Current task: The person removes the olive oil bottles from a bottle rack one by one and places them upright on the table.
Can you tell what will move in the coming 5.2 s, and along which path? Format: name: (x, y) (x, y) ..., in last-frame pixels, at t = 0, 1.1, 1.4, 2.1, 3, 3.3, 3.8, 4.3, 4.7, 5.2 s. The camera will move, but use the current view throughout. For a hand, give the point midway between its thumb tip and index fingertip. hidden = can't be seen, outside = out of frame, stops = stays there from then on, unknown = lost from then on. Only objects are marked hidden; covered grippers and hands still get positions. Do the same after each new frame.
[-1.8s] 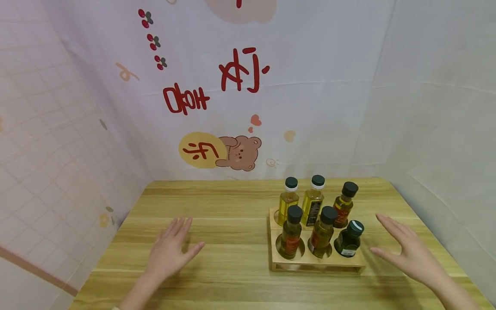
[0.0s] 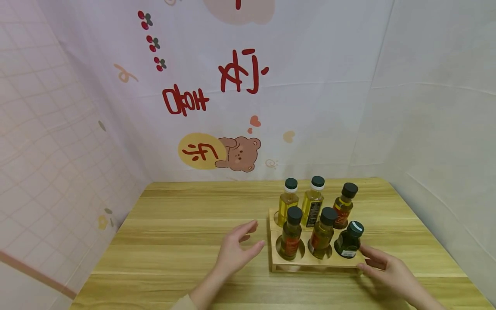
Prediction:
round olive oil bottle with red label: (291, 235) (291, 236) (291, 236) (278, 218) (223, 203) (210, 201) (198, 202) stops
left hand: (262, 233) (296, 221) (299, 218) (281, 201) (223, 185) (210, 185) (195, 185) (191, 186) (188, 187) (182, 196)

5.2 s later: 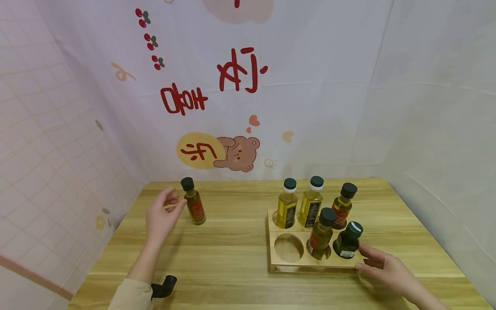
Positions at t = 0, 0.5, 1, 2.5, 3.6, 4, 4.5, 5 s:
round olive oil bottle with red label: (321, 234) (321, 234) (321, 234) (321, 234) (321, 235) (320, 230) (307, 224) (265, 218)
left hand: (180, 196) (205, 210) (239, 228) (320, 229) (332, 219) (332, 213) (314, 205) (268, 200)

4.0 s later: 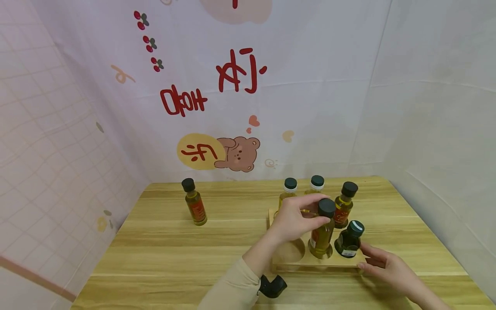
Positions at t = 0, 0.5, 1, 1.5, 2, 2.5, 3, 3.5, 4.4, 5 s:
round olive oil bottle with red label: (322, 229) (308, 224) (266, 219) (229, 221) (203, 221) (190, 220) stops
left hand: (333, 212) (315, 204) (269, 200) (228, 202) (199, 203) (184, 203) (181, 203) (176, 203) (185, 218) (235, 227)

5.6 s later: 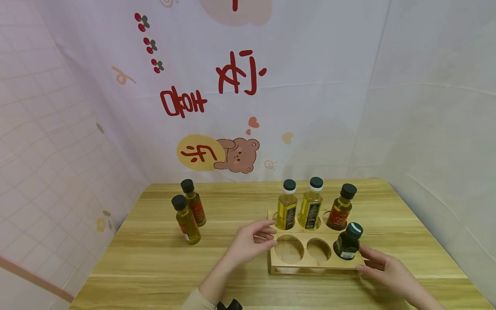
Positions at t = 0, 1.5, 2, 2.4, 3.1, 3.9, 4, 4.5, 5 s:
small dark green olive oil bottle: (348, 242) (348, 242) (348, 242) (348, 242) (349, 243) (321, 238) (313, 236) (271, 225) (235, 232)
left hand: (277, 234) (340, 236) (351, 234) (360, 231) (360, 231) (328, 221) (319, 219) (273, 210) (236, 217)

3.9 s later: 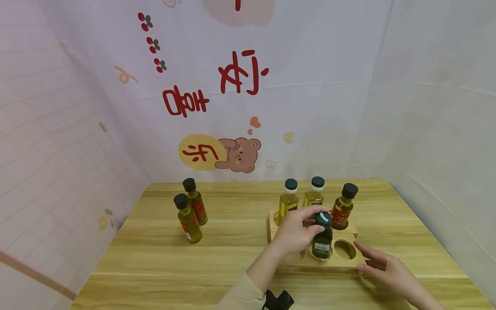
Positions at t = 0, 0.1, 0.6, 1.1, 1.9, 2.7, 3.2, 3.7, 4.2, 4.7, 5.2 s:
small dark green olive oil bottle: (322, 237) (315, 235) (273, 223) (237, 230) (195, 241) (182, 245) stops
left hand: (330, 220) (321, 218) (274, 209) (237, 216) (192, 227) (175, 232) (181, 224) (207, 214) (240, 210) (263, 201) (280, 192)

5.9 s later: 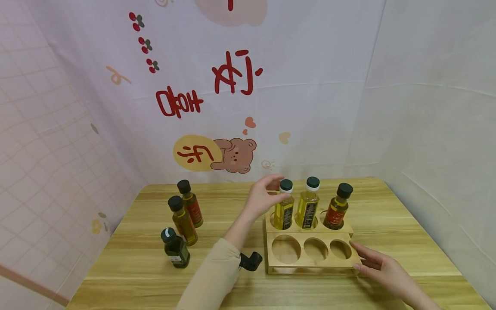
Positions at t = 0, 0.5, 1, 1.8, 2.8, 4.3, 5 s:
square olive oil bottle with black label: (284, 207) (284, 207) (282, 199) (247, 197) (227, 201) (219, 202) (219, 202)
left hand: (289, 186) (290, 188) (286, 177) (248, 176) (225, 180) (215, 180) (212, 182)

